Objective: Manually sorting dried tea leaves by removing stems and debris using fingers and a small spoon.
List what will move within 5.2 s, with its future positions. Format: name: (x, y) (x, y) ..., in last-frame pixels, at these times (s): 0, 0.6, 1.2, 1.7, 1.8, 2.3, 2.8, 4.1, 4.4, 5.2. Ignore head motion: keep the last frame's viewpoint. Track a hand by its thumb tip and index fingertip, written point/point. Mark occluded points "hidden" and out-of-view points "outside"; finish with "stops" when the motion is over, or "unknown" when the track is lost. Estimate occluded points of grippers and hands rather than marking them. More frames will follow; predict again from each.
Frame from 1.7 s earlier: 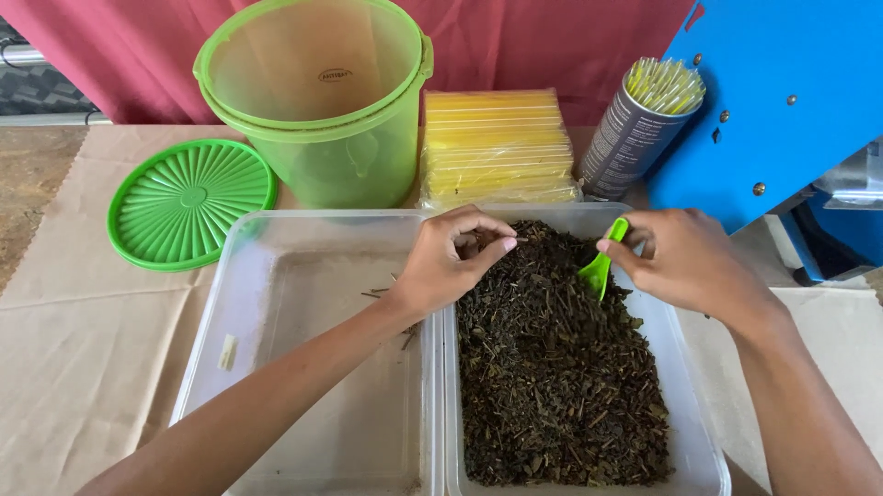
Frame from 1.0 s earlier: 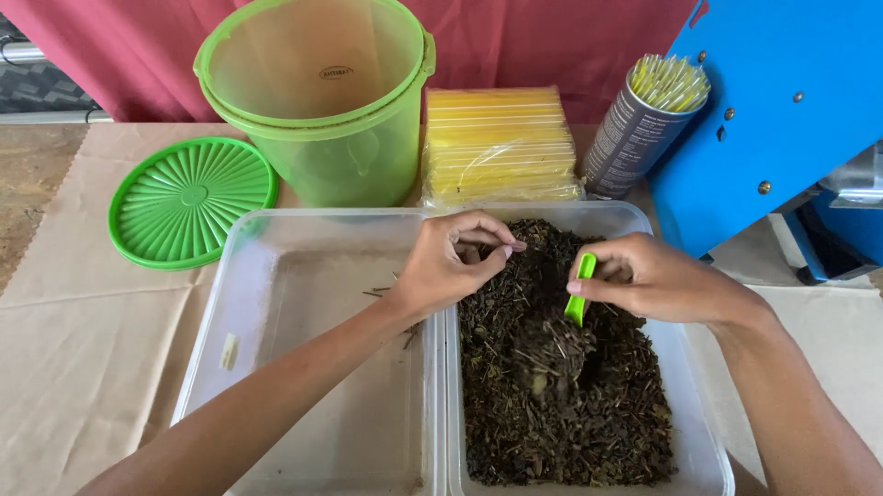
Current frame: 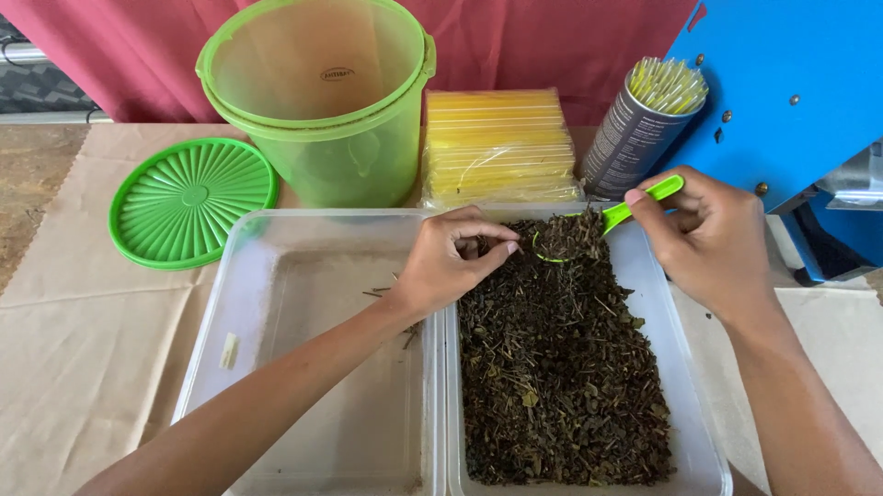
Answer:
small green plastic spoon: (604, 222) (601, 219) (601, 216) (601, 215) (599, 215) (598, 214) (599, 214) (589, 224) (589, 222) (607, 252)
small bunch of tea stems: (477, 247) (482, 249) (485, 252) (489, 255) (489, 255) (490, 254) (478, 247) (491, 264) (491, 264) (490, 255)
left hand: (514, 244)/(520, 237) (512, 249)/(522, 241) (518, 257)/(524, 240) (520, 260)/(522, 250) (522, 261)/(521, 250) (525, 263)/(519, 249) (513, 241)/(490, 267) (523, 266)/(481, 277) (522, 265)/(480, 276) (517, 244)/(492, 267)
right hand: (631, 193)/(638, 210) (624, 195)/(635, 211) (625, 194)/(634, 204) (626, 196)/(635, 205) (625, 198)/(632, 204) (622, 199)/(632, 204) (624, 197)/(633, 203) (612, 219)/(619, 212) (611, 219)/(619, 215) (615, 231)/(632, 230)

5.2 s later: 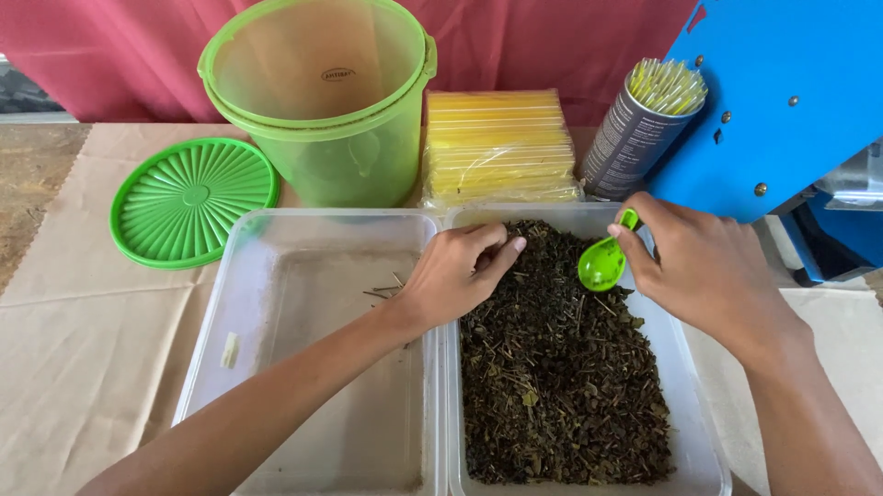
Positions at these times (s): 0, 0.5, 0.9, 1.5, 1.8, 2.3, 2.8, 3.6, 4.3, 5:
small green plastic spoon: (608, 252) (586, 299) (586, 287) (588, 245) (588, 244) (607, 223) (613, 257) (602, 291) (602, 283) (602, 283)
small bunch of tea stems: (491, 255) (495, 259) (496, 260) (504, 273) (503, 271) (497, 247) stops
left hand: (519, 244)/(493, 267) (521, 251)/(508, 263) (535, 271)/(520, 262) (533, 276)/(538, 263) (528, 269)/(537, 262) (514, 242)/(499, 257) (513, 248)/(520, 237) (518, 253)/(515, 257) (517, 249)/(516, 245) (519, 246)/(504, 255)
right hand: (616, 232)/(633, 231) (571, 281)/(580, 293) (586, 260)/(583, 266) (601, 218)/(605, 228) (603, 218)/(606, 227) (621, 224)/(619, 212) (607, 233)/(610, 235) (576, 257)/(566, 240) (561, 293)/(556, 284) (536, 414)/(490, 351)

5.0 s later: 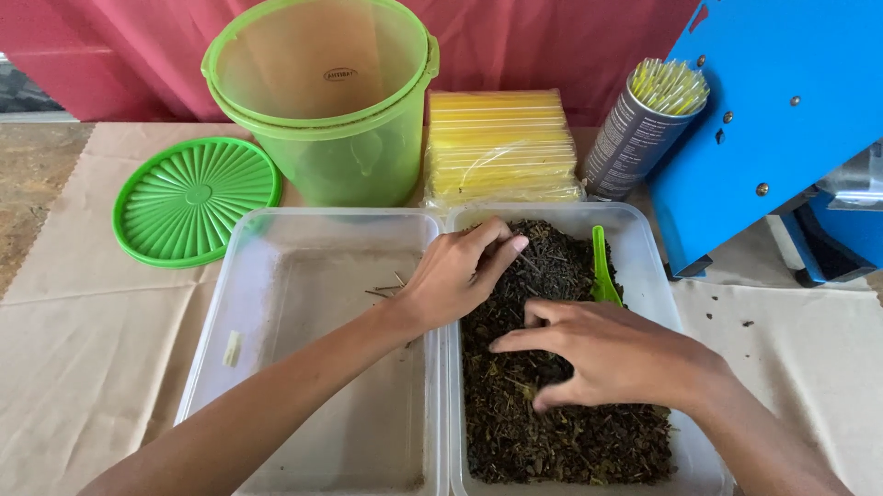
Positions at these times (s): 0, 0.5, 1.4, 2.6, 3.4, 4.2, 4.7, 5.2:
small bunch of tea stems: (501, 247) (483, 225) (473, 220) (479, 234) (477, 241) (483, 239) stops
left hand: (519, 245)/(505, 254) (495, 218)/(485, 239) (482, 207)/(477, 232) (504, 230)/(508, 218) (492, 235)/(506, 211) (505, 230)/(501, 228) (509, 234)/(508, 231) (509, 237)/(509, 232)
right hand: (536, 412)/(490, 350) (565, 281)/(544, 263) (534, 293)/(512, 239) (579, 313)/(548, 234) (578, 265)/(556, 231) (543, 286)/(519, 260) (585, 269)/(559, 259) (571, 279)/(537, 263)

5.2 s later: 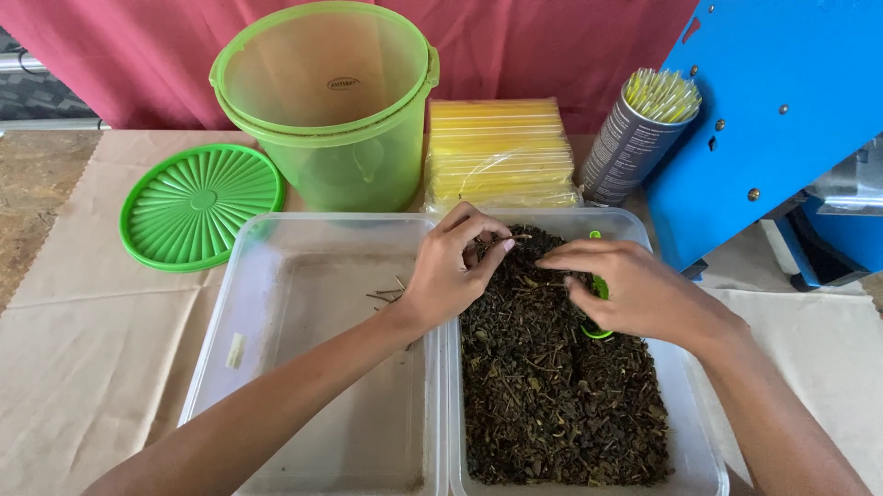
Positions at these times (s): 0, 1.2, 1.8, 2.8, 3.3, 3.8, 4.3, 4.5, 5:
right hand: (568, 282)/(535, 266) (524, 307)/(512, 260) (567, 265)/(564, 251) (564, 271)/(567, 263) (587, 310)/(557, 260) (577, 292)/(586, 288) (586, 281)/(580, 277) (587, 279)/(578, 274) (589, 268)/(570, 256)

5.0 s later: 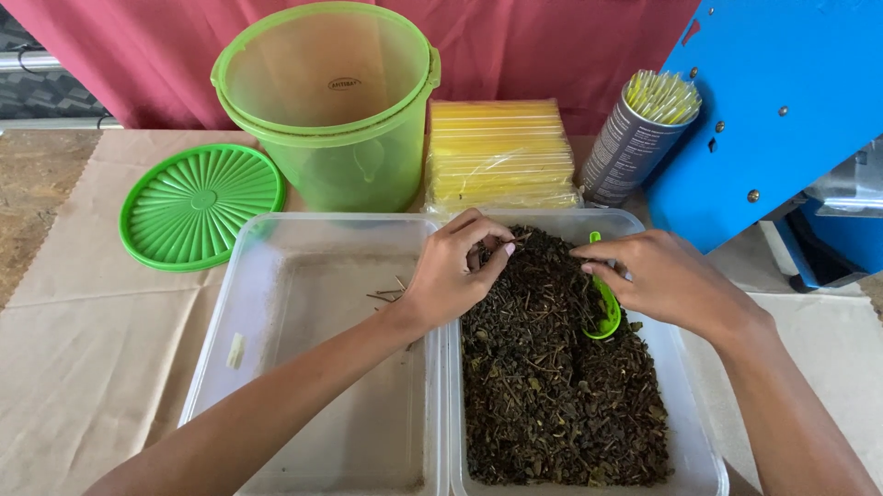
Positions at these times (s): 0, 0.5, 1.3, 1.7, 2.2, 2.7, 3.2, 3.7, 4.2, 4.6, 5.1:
small bunch of tea stems: (486, 249) (487, 249) (486, 248) (486, 249) (480, 240) (469, 222) (471, 220) (474, 218) (458, 213) (459, 216) (478, 235)
left hand: (510, 247)/(514, 244) (510, 247)/(513, 242) (509, 248)/(514, 243) (511, 248)/(514, 243) (500, 238)/(506, 231) (477, 219)/(484, 215) (480, 218)/(487, 215) (484, 216)/(489, 217) (458, 209)/(468, 212) (467, 210)/(476, 213) (500, 228)/(499, 226)
right hand: (589, 268)/(570, 256) (591, 268)/(573, 258) (571, 289)/(572, 281) (572, 277)/(552, 261) (545, 283)/(541, 262) (567, 278)/(547, 269) (525, 314)/(520, 249) (522, 281)/(500, 253) (466, 315)/(473, 271) (494, 302)/(495, 268) (540, 247)/(523, 246)

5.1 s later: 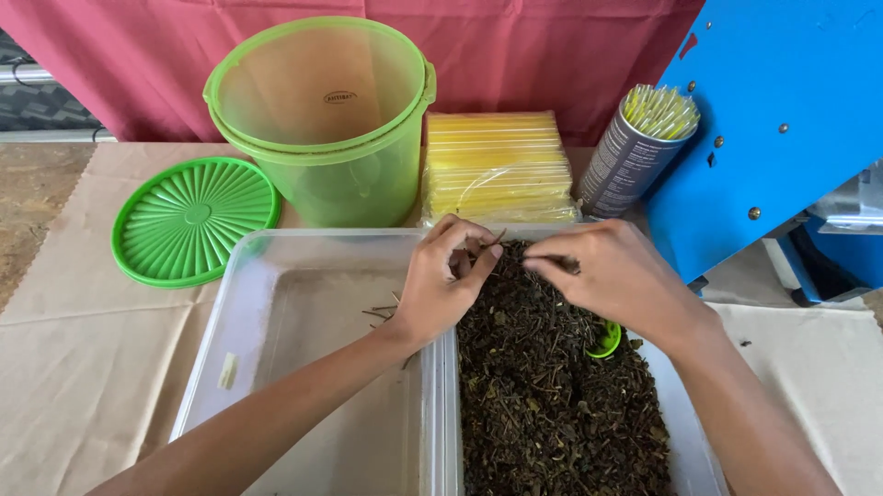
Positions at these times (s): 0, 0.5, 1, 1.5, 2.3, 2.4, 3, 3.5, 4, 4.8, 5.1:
small green plastic spoon: (604, 332) (603, 302) (609, 289) (612, 257) (565, 300) (568, 295) (578, 277) (578, 333) (555, 461) (558, 310) (579, 271)
left hand: (497, 245)/(496, 243) (500, 252)/(497, 249) (505, 257)/(502, 252) (506, 260)/(502, 261) (502, 258)/(502, 255) (502, 257)/(503, 256) (502, 256)/(500, 253) (498, 254)/(496, 250) (504, 256)/(501, 257) stops
right hand: (537, 264)/(521, 263) (588, 271)/(610, 273) (577, 252)/(570, 223) (588, 231)/(633, 255) (551, 280)/(543, 286) (554, 269)/(546, 277) (573, 206)/(579, 243) (557, 300)/(557, 319) (554, 467)/(549, 464) (553, 314)/(549, 312) (579, 265)/(574, 262)

